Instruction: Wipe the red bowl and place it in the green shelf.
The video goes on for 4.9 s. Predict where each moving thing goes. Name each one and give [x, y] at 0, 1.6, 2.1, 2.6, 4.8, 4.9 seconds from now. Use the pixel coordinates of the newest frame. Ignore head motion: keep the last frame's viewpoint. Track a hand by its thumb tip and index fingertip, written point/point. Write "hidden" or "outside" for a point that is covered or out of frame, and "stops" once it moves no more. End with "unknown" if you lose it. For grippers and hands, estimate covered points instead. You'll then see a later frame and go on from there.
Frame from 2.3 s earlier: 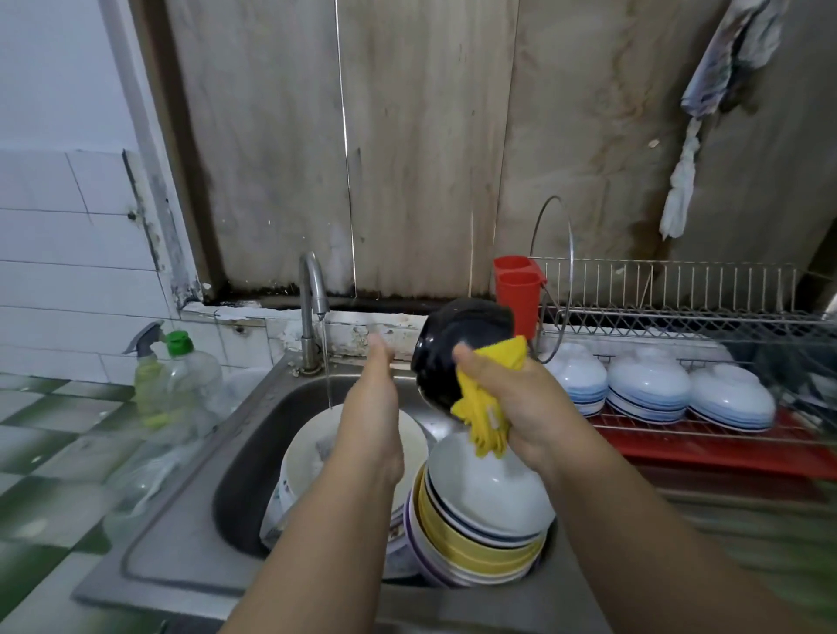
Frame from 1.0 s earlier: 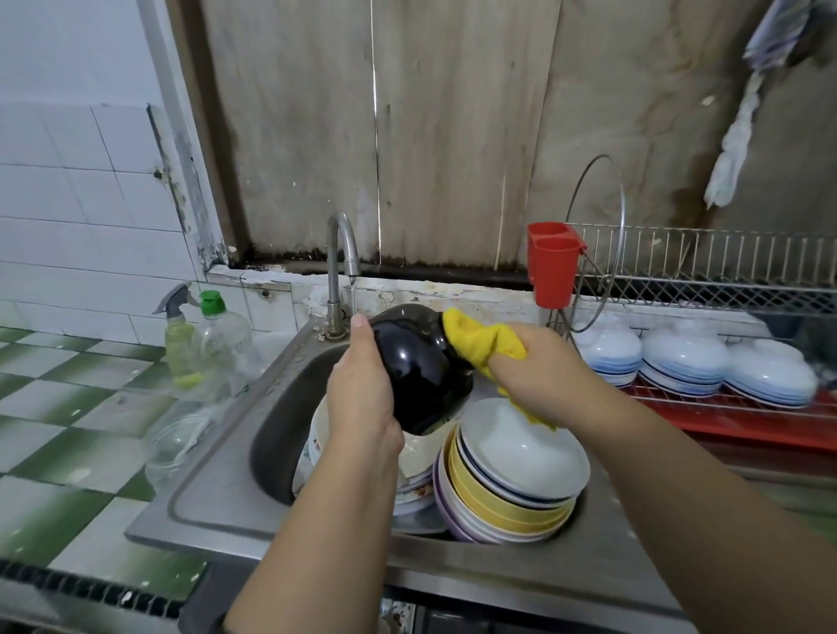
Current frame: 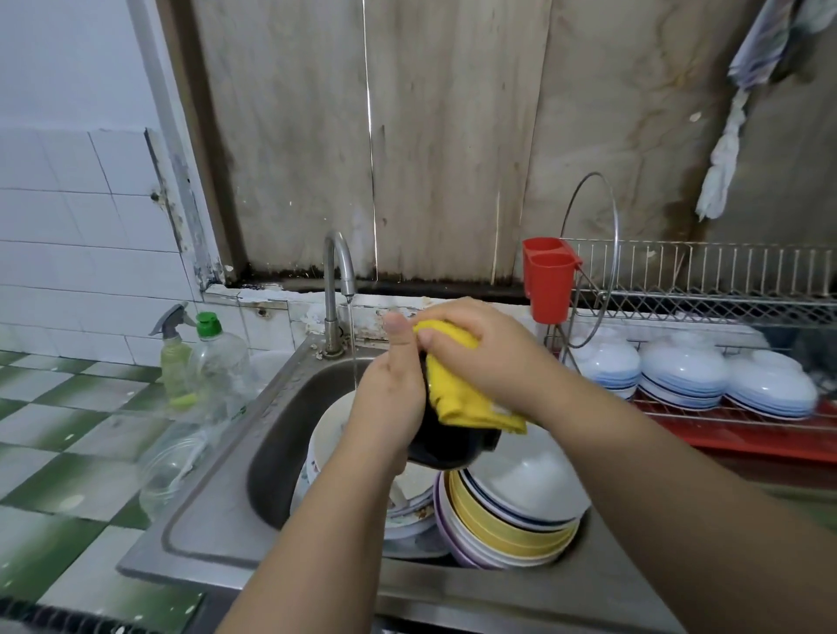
black bowl with red inside: [447, 431] [527, 336] [606, 356] [752, 475] outside outside
yellow cloth: [460, 382] [580, 380] [673, 395] [721, 394] outside outside
left hand: [387, 301]/[444, 346] [548, 337]/[558, 344] unknown
right hand: [409, 324]/[401, 322] [556, 318]/[510, 322] [703, 302]/[665, 332] [717, 376]/[734, 284] outside outside

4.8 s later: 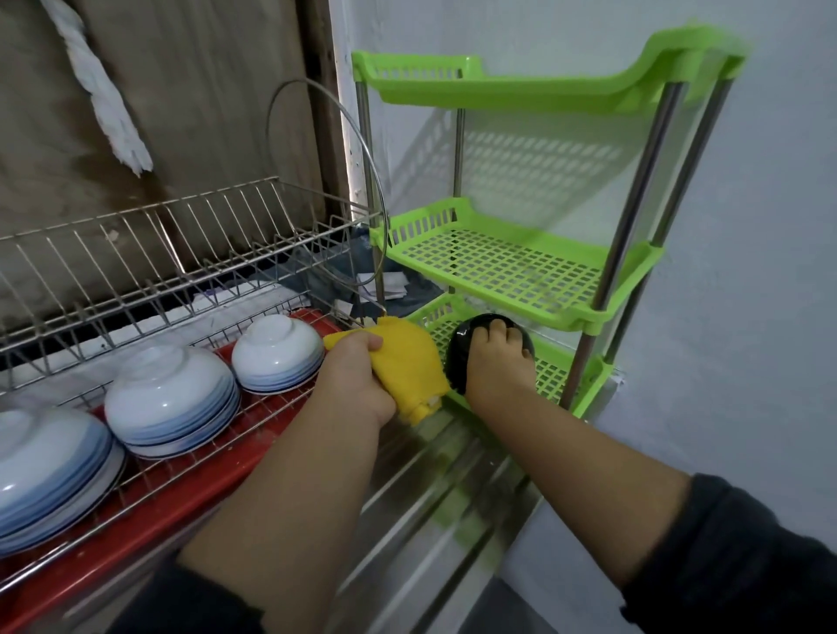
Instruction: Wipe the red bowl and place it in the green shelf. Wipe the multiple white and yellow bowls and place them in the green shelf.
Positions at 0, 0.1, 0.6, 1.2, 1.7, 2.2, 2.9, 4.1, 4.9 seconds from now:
yellow cloth: [403, 365] [401, 368] [354, 406] outside outside outside outside hidden hidden
left hand: [383, 342]/[393, 336] [383, 344]/[394, 341] [350, 393]/[354, 387] outside outside outside outside unknown
right hand: [470, 373]/[482, 324] [469, 369]/[480, 323] [376, 365]/[377, 388] outside outside outside outside unknown

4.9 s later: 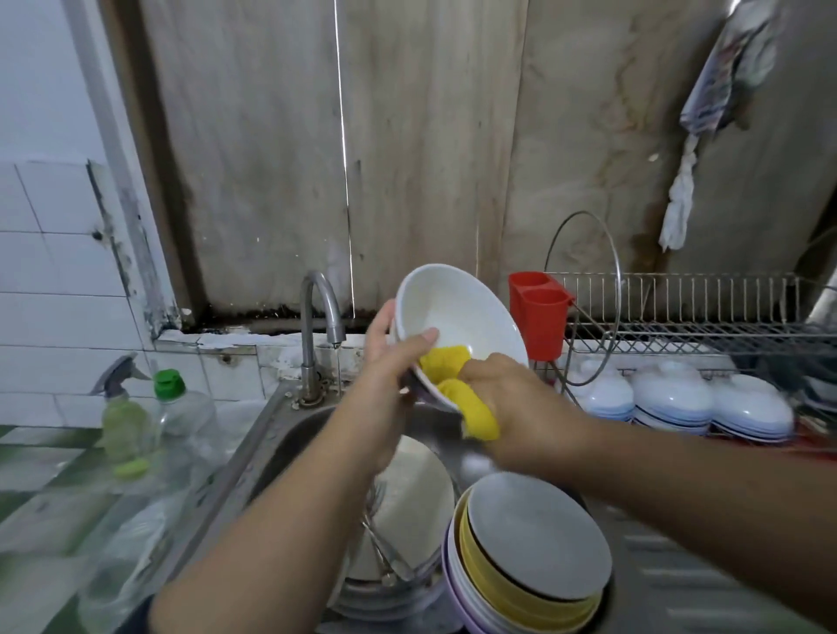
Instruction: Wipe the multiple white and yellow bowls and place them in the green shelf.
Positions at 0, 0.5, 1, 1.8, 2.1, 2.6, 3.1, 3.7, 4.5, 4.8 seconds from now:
yellow cloth: [458, 386] [449, 371] [467, 390] [479, 384] [521, 430] [463, 413] [453, 422] [441, 394] [470, 430] [475, 427]
white bowl with blue stripes: [458, 333] [452, 330] [472, 330] [442, 371] [445, 420] [394, 447] [379, 446] [412, 452] [409, 391] [423, 379]
left hand: [448, 338]/[423, 305] [423, 307]/[444, 313] [477, 327]/[442, 318] [386, 332]/[444, 347] [366, 408]/[405, 422] [338, 400]/[361, 405] [334, 388]/[347, 397] [343, 372]/[387, 417] [363, 364]/[388, 367] [363, 337]/[384, 345]
right hand: [444, 419]/[424, 401] [476, 419]/[441, 384] [445, 420]/[424, 388] [429, 383]/[434, 363] [498, 364]/[458, 366] [436, 405]/[432, 395] [439, 421]/[421, 441] [397, 370]/[387, 378] [453, 354]/[404, 374] [464, 349]/[412, 361]

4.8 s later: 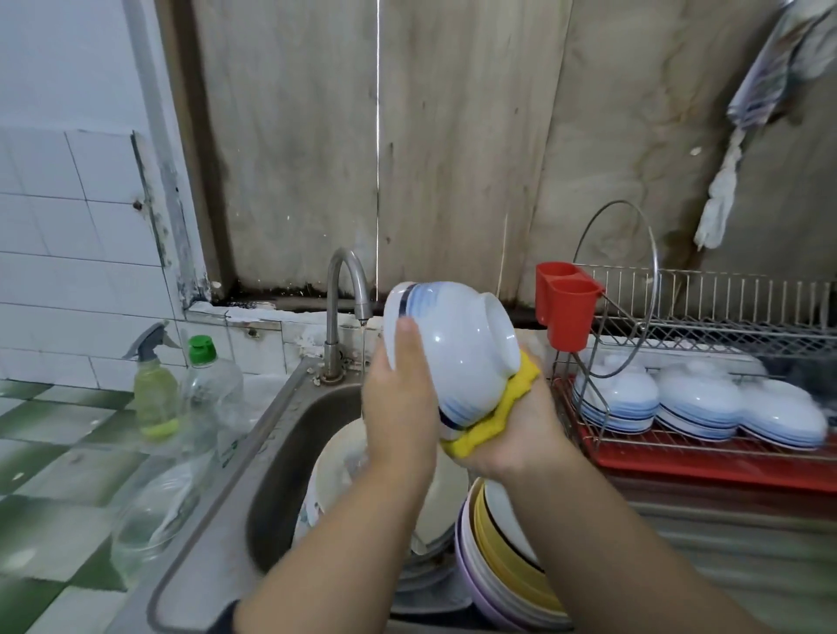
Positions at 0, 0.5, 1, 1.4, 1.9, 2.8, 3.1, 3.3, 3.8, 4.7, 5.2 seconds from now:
yellow cloth: [500, 408] [511, 409] [500, 382] [516, 376] [586, 389] outside outside outside outside outside outside
white bowl with blue stripes: [452, 356] [459, 363] [445, 343] [470, 342] [657, 402] outside outside outside outside outside outside
left hand: [397, 310]/[415, 320] [432, 329]/[456, 330] [482, 357]/[517, 349] [432, 306]/[547, 331] [573, 359]/[588, 360] outside outside outside outside outside outside
right hand: [493, 330]/[440, 340] [492, 335]/[444, 348] [498, 316]/[457, 337] [472, 348]/[475, 293] [610, 502]/[594, 318] outside outside outside outside outside outside

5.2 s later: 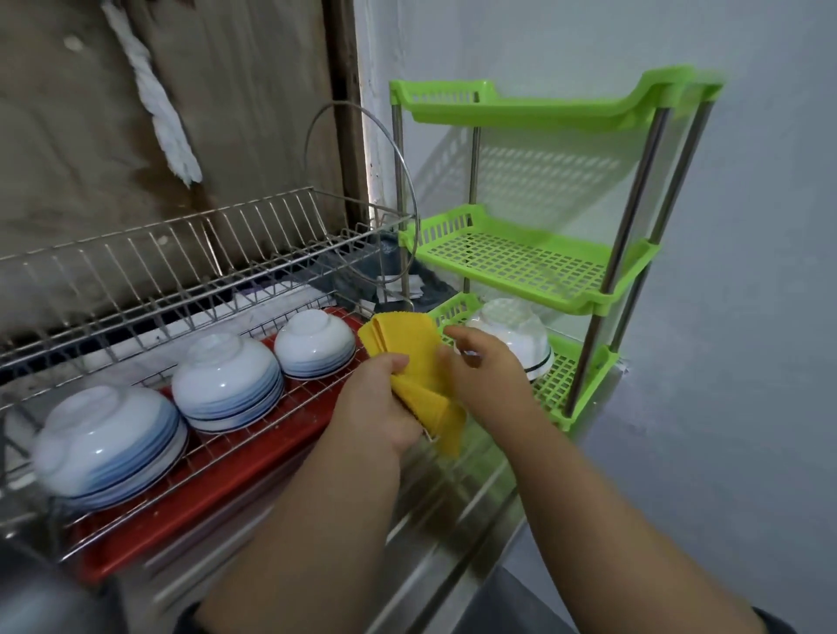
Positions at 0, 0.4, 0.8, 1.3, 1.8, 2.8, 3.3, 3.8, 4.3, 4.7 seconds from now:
yellow cloth: [418, 373] [330, 414] [166, 606] outside outside outside outside hidden outside outside
left hand: [418, 358]/[425, 365] [253, 376]/[358, 368] [12, 507]/[211, 483] outside outside outside unknown
right hand: [438, 345]/[441, 321] [315, 422]/[350, 357] [130, 604]/[115, 519] outside outside outside outside unknown

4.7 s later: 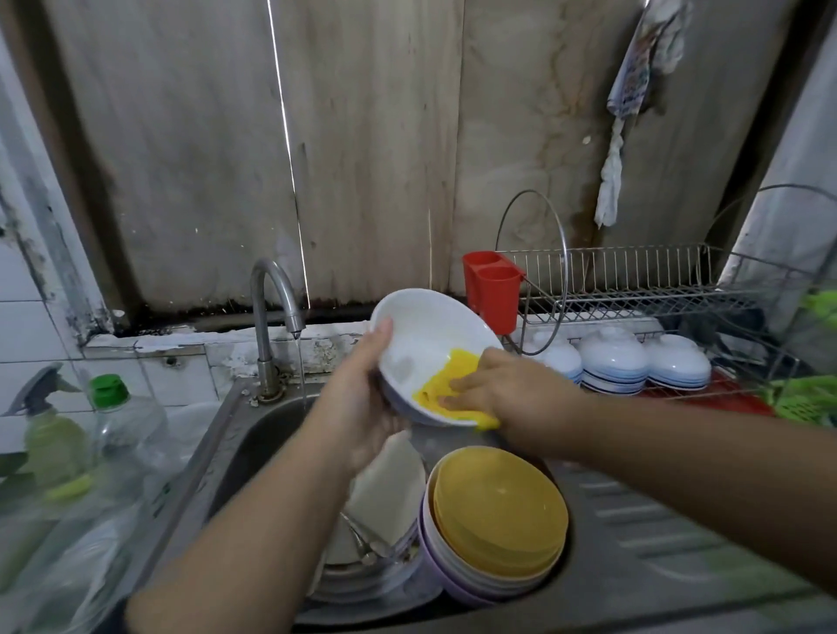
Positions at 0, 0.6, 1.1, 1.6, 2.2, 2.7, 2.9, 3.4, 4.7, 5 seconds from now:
yellow cloth: [452, 388] [448, 363] [465, 360] [462, 358] [491, 392] [492, 404] [503, 344] [451, 384] [456, 400] [485, 373]
white bowl with blue stripes: [435, 356] [440, 320] [454, 320] [439, 335] [433, 358] [408, 392] [397, 392] [387, 399] [384, 371] [410, 364]
left hand: [404, 323]/[422, 324] [406, 306]/[404, 303] [435, 315]/[412, 310] [403, 291]/[431, 309] [392, 373]/[419, 380] [335, 366]/[377, 361] [331, 357]/[368, 355] [336, 349]/[359, 357] [310, 321]/[343, 332] [364, 338]/[384, 344]
right hand: [477, 417]/[445, 418] [456, 393]/[413, 359] [464, 412]/[421, 380] [508, 403]/[463, 387] [458, 371]/[455, 369] [470, 386]/[452, 376] [498, 343]/[500, 329] [446, 388]/[424, 368] [437, 349]/[406, 370] [471, 356]/[449, 360]

